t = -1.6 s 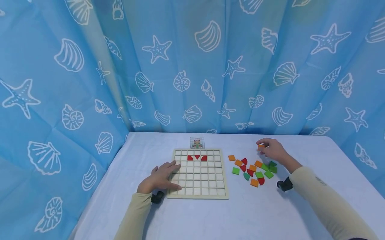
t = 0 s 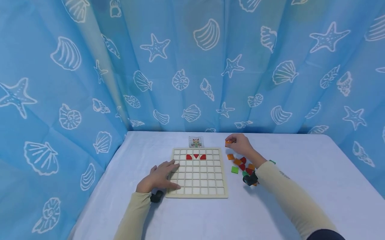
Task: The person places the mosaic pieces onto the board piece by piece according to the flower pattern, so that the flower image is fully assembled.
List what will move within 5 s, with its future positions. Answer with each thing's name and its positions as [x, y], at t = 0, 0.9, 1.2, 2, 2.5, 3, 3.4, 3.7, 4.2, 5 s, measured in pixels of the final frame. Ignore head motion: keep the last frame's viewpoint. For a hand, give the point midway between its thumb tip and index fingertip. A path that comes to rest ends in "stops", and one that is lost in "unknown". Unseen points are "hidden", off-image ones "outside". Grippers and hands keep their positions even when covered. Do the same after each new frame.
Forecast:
orange square mosaic tile: [228, 143] [198, 154] [190, 158] [188, 162] stops
right hand: [227, 142] [200, 150] [193, 155] [192, 159] [191, 161] [191, 160] [195, 157] [201, 158] [214, 154] [226, 150]

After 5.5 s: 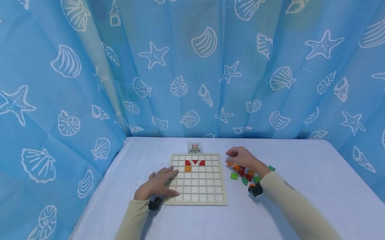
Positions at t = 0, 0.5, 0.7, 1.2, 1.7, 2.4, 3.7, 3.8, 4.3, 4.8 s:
orange square mosaic tile: [230, 163] [230, 162] [230, 163] [229, 162] [229, 161] [229, 154] [197, 160] [196, 161] [197, 164] [195, 166]
right hand: [227, 158] [227, 160] [228, 161] [228, 160] [228, 160] [229, 152] [199, 157] [198, 158] [199, 161] [198, 162]

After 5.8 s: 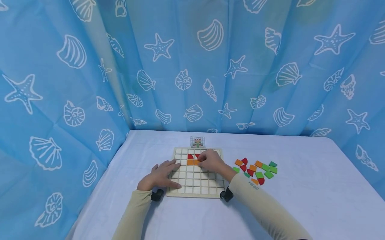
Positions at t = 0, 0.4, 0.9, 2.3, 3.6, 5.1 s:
orange square mosaic tile: [239, 163] [239, 163] [239, 163] [239, 163] [238, 162] [234, 151]
right hand: [200, 161] [200, 156] [204, 156] [238, 154] [236, 160] [233, 148]

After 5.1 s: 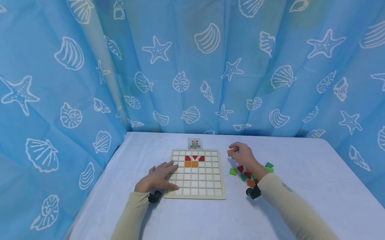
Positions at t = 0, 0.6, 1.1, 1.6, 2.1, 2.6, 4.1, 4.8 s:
orange square mosaic tile: [231, 152] [225, 153] [216, 153] [206, 155] [202, 161] [201, 164] stops
right hand: [230, 149] [226, 150] [218, 151] [208, 153] [205, 158] [204, 161] [205, 161] [208, 154]

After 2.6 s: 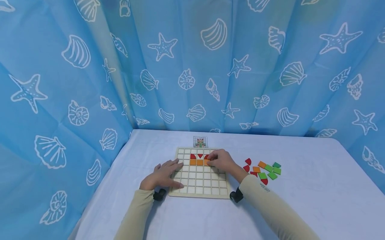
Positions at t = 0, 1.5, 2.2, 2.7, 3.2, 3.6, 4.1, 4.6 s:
right hand: [209, 160] [211, 160] [213, 153] [229, 151] [242, 157] [248, 166] [256, 172] [255, 180]

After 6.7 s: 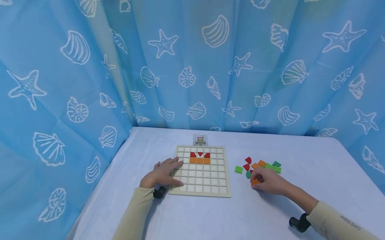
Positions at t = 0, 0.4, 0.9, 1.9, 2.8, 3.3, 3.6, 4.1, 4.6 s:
orange square mosaic tile: [255, 182] [249, 170] [240, 160] [224, 156] [208, 157] [201, 163] [200, 165] stops
right hand: [251, 182] [245, 169] [238, 157] [224, 153] [210, 154] [203, 161] [202, 162] [202, 164] [202, 165]

